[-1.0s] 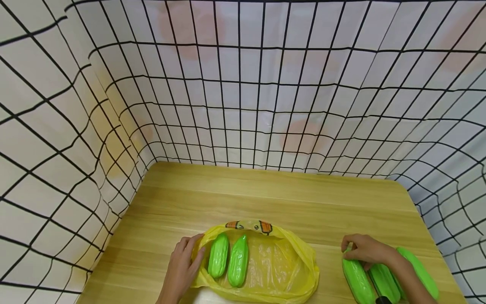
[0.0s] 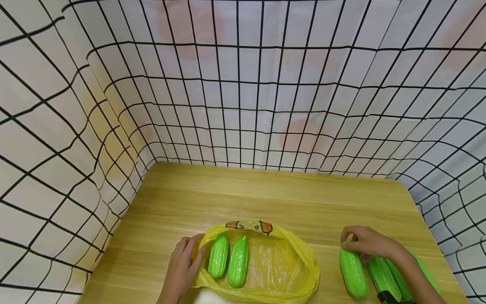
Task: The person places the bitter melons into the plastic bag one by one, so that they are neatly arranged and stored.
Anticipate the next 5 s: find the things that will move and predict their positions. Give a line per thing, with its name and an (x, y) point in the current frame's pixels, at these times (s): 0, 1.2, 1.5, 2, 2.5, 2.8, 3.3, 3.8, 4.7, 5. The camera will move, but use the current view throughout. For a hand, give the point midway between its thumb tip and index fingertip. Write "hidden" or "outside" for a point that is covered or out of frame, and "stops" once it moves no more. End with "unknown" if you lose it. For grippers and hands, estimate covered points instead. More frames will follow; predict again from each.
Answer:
green bitter melon: (352, 270) (333, 263) (327, 259) (312, 255) (299, 251) (290, 249) (275, 251) (263, 262) (257, 265) (254, 266)
right hand: (343, 244) (324, 235) (318, 232) (305, 228) (292, 223) (283, 223) (268, 227) (253, 237) (250, 240) (249, 241)

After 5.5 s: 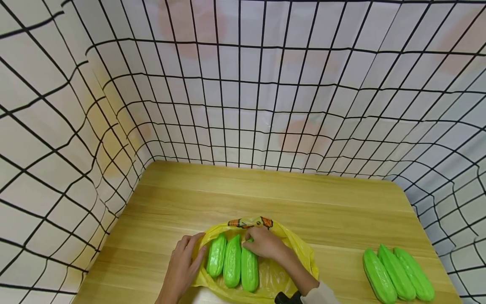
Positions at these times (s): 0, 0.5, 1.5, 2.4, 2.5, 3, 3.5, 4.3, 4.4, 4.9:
green bitter melon: (379, 276) (379, 276) (379, 276) (379, 276) (379, 276) (379, 276) (381, 278) (364, 275) (359, 273) (341, 255)
right hand: (246, 244) (246, 241) (258, 237) (339, 233) (348, 235) (369, 247) (365, 255) (359, 252) (356, 248) (339, 233)

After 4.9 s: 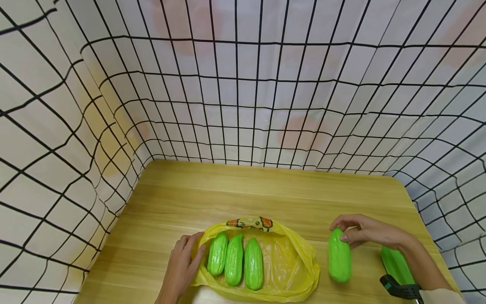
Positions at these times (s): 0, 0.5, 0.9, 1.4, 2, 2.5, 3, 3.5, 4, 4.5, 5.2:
green bitter melon: (339, 256) (333, 251) (331, 249) (327, 247) (314, 244) (302, 243) (292, 246) (283, 253) (275, 261) (269, 263) (267, 263)
right hand: (339, 231) (333, 227) (330, 225) (326, 223) (313, 220) (302, 220) (291, 224) (280, 230) (270, 239) (264, 243) (264, 242)

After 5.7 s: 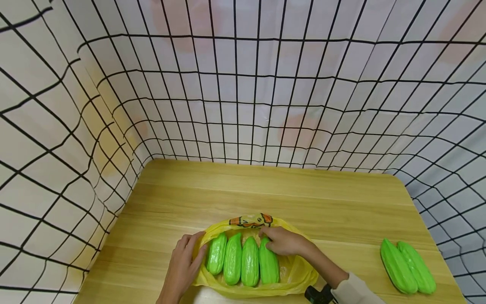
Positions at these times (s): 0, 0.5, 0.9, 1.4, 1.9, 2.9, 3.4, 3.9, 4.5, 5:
green bitter melon: (398, 266) (398, 266) (398, 266) (398, 266) (398, 266) (400, 269) (393, 267) (389, 264) (382, 258) (374, 256)
right hand: (265, 239) (265, 238) (273, 226) (316, 216) (375, 228) (386, 246) (383, 244) (380, 240) (374, 233) (368, 231)

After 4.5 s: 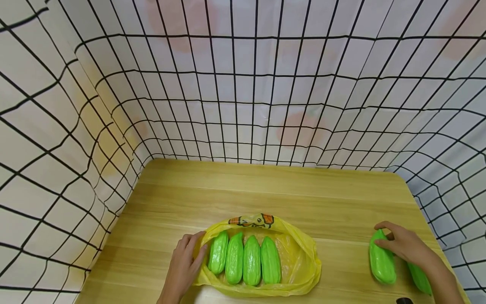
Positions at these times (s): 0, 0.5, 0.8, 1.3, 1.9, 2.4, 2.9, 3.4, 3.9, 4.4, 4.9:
green bitter melon: (382, 258) (374, 256) (369, 252) (359, 247) (346, 244) (328, 239) (312, 235) (299, 239) (287, 248) (287, 255) (290, 258)
right hand: (375, 232) (368, 231) (363, 228) (354, 224) (339, 223) (322, 217) (306, 212) (293, 216) (278, 226) (278, 237) (281, 239)

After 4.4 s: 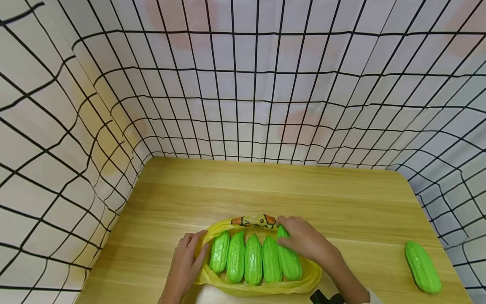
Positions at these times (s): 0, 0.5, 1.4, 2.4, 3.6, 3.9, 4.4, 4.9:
right hand: (279, 236) (282, 239) (286, 232) (292, 232) (309, 249) (304, 245) (349, 235) (387, 235)

